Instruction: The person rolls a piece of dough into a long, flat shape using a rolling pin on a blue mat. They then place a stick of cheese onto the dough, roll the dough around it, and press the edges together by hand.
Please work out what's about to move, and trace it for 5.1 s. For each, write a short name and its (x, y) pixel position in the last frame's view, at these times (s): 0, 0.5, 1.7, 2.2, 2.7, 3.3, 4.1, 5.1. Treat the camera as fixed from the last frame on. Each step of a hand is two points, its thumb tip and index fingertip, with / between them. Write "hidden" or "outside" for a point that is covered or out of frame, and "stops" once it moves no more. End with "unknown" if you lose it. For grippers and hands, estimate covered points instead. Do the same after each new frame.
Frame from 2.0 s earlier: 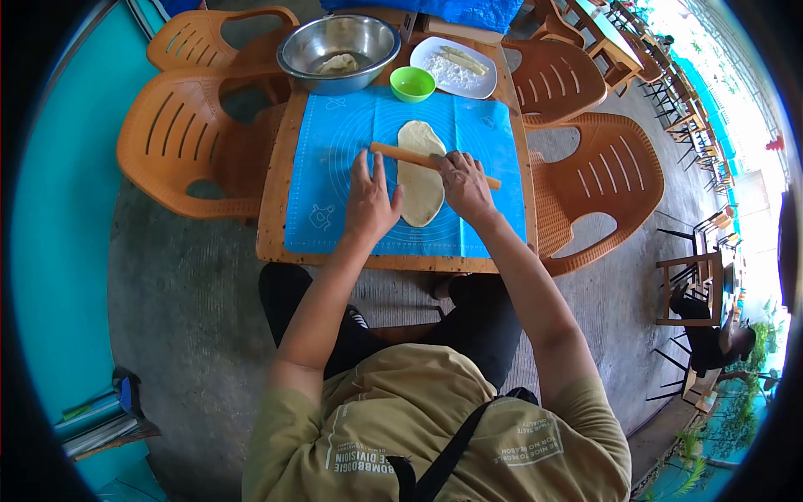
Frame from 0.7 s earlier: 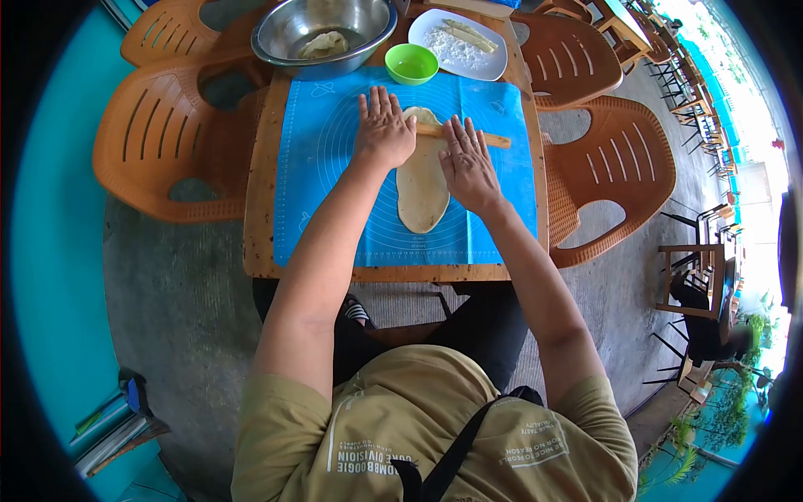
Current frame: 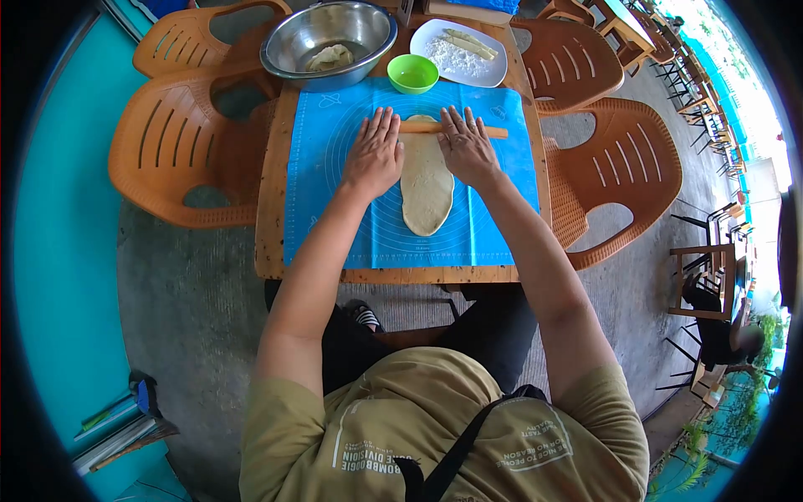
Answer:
wooden rolling pin: (438, 128) (439, 122) (432, 106) (432, 107) (439, 108) (451, 104) (432, 184) (434, 205)
left hand: (401, 139)/(394, 110) (405, 119)/(393, 95) (395, 91)/(373, 78) (393, 133)/(378, 103) (395, 165)/(389, 144) (393, 168)/(388, 142) (398, 128)/(377, 106) (403, 176)/(388, 146)
right hand: (439, 131)/(444, 104) (442, 138)/(445, 110) (435, 102)/(441, 87) (442, 101)/(444, 93) (449, 109)/(440, 99) (462, 107)/(455, 94) (465, 147)/(473, 126) (465, 189)/(471, 163)

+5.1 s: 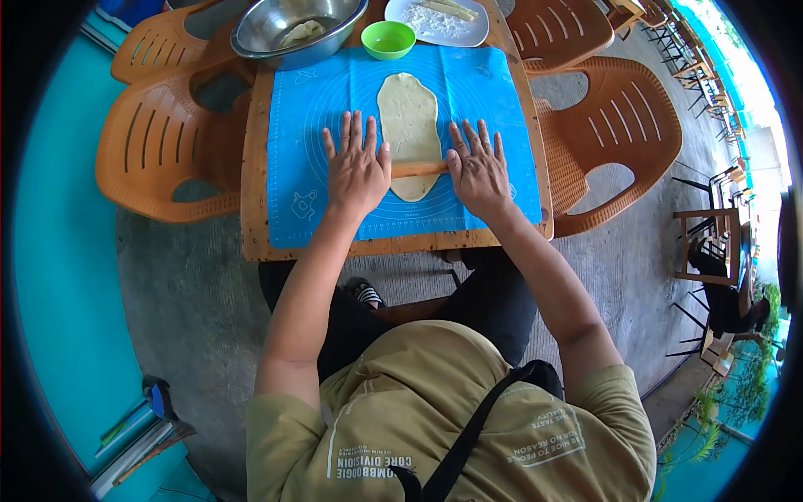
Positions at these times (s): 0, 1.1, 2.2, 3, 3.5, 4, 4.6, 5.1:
wooden rolling pin: (420, 168) (430, 194) (439, 219) (428, 199) (415, 166) (416, 170) (421, 188) (424, 202)
left hand: (384, 141)/(367, 113) (395, 193)/(379, 154) (402, 252)/(393, 209) (381, 207)/(385, 186) (366, 124)/(366, 108) (378, 122)/(352, 101) unknown
right hand: (452, 148)/(456, 122) (464, 198)/(469, 163) (480, 235)/(477, 210) (471, 202)/(469, 184) (451, 124)/(452, 103) (447, 127)/(456, 105) (453, 161)/(459, 135) (458, 183)/(460, 152)

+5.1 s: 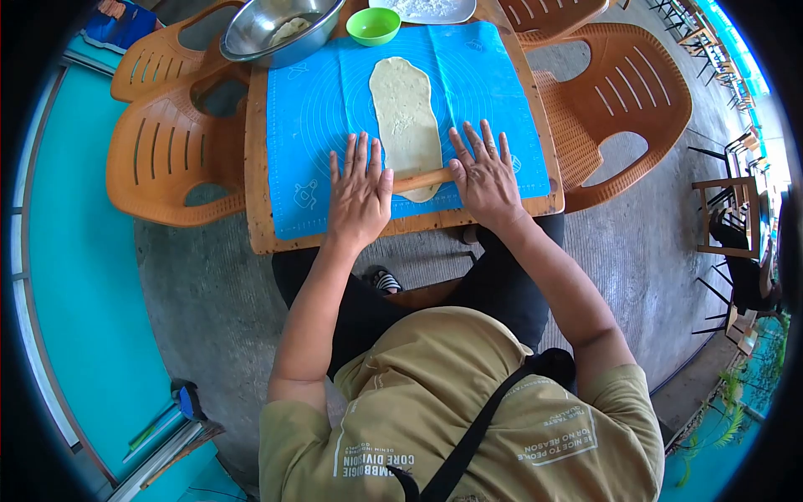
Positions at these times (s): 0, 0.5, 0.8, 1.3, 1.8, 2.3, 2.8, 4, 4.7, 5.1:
wooden rolling pin: (423, 179) (425, 190) (427, 195) (431, 201) (431, 206) (427, 192) (429, 213) (441, 161) (490, 126) (490, 126)
right hand: (455, 157)/(456, 127) (459, 178)/(459, 143) (463, 188)/(461, 152) (467, 206)/(465, 170) (476, 206)/(468, 181) (477, 195)/(466, 172) (477, 216)/(468, 199) (485, 190)/(475, 170) (440, 209)/(434, 191) (434, 210)/(432, 198)

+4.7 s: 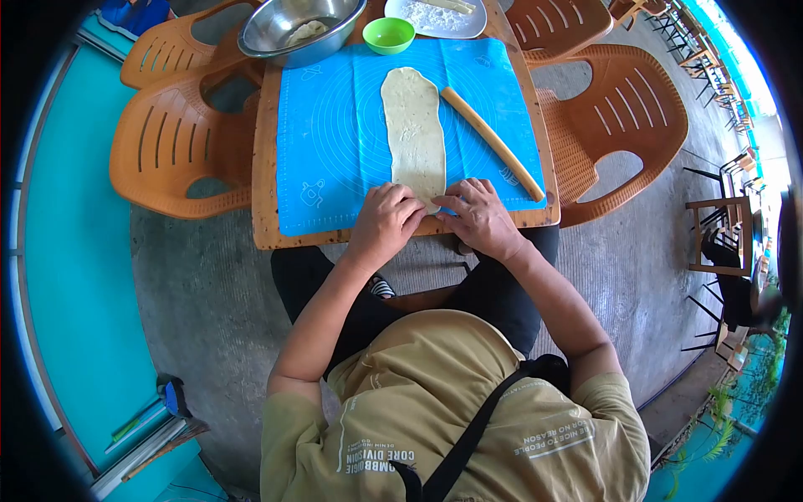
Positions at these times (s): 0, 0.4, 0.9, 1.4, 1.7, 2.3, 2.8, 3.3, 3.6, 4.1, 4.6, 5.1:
wooden rolling pin: (494, 141) (494, 141) (494, 141) (494, 141) (494, 141) (494, 141) (494, 141) (494, 141) (494, 141) (494, 141) (496, 142) (440, 161)
flat sheet of dough: (415, 139) (414, 139) (412, 139) (412, 140) (413, 139) (412, 138) (411, 133) (412, 124) stops
left hand: (423, 211)/(420, 205) (410, 224)/(408, 218) (411, 232)/(410, 215) (410, 237)/(409, 219) stops
right hand: (444, 214)/(439, 197) (438, 215)/(436, 204) (435, 209)/(436, 200) (426, 212)/(429, 201) (426, 208)/(429, 199) (422, 204)/(423, 195) (418, 164)/(414, 159) (411, 135)/(409, 130) (427, 122)/(425, 117) (436, 171)/(431, 145) (499, 151)/(503, 133) (445, 176)/(448, 139)

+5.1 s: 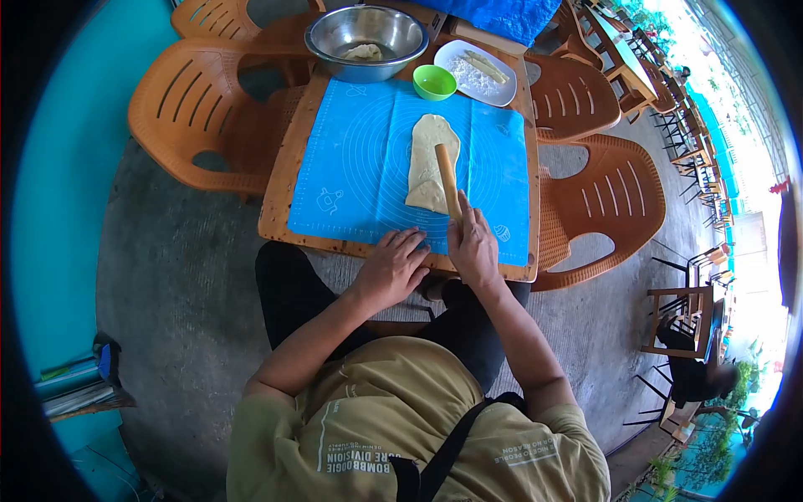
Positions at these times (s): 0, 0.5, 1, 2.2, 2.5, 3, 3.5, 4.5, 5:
wooden rolling pin: (453, 205) (445, 211) (442, 210) (433, 205) (430, 207) (425, 209) (416, 214) (402, 215) (378, 215)
left hand: (425, 267)/(425, 244) (438, 275)/(440, 252) (442, 280)/(449, 252) (480, 279)/(467, 234) (484, 280)/(480, 234) (485, 280)/(480, 232) (484, 266)/(489, 247) (472, 257)/(474, 230) (479, 272)/(474, 229)
right hand: (454, 219)/(465, 188) (440, 163)/(444, 138) (422, 145)/(438, 124) (397, 151)/(411, 124) (394, 150)/(413, 121) (390, 144)/(405, 119) (366, 152)/(383, 120) (325, 163)/(340, 125) (356, 197)/(378, 158)

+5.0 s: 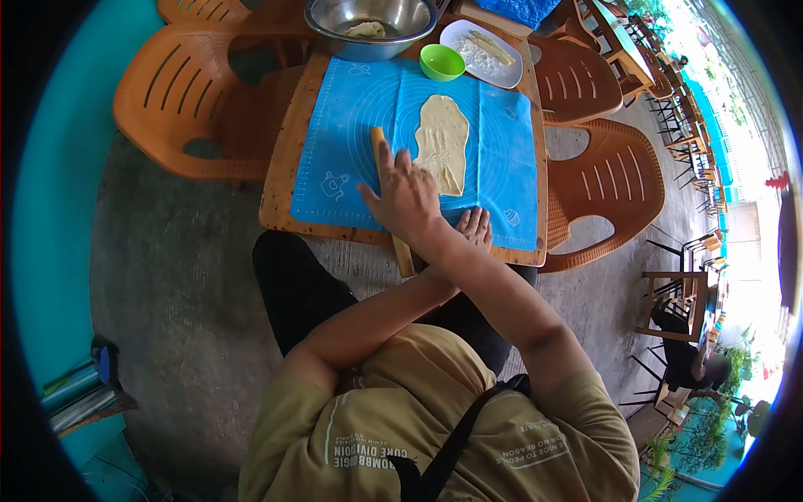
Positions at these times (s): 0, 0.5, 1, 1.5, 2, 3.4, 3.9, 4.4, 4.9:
wooden rolling pin: (390, 201) (397, 200) (442, 186) (454, 186) (462, 188) (488, 180) (451, 186) (446, 169) (446, 154)
left hand: (489, 256)/(484, 213) (488, 270)/(490, 230) (437, 204)/(437, 188) (437, 172)/(449, 152) (461, 168)/(470, 154) (381, 195)/(364, 152) (417, 177)/(411, 139) (426, 154)/(412, 123) (430, 124)/(415, 101)
right hand: (367, 183)/(389, 141) (390, 193)/(397, 154) (437, 188)/(447, 170) (457, 193)/(461, 183) (475, 184)/(483, 179) (489, 192)/(497, 177) (471, 195)/(465, 177) (470, 167)/(478, 143) (475, 132)/(487, 113)

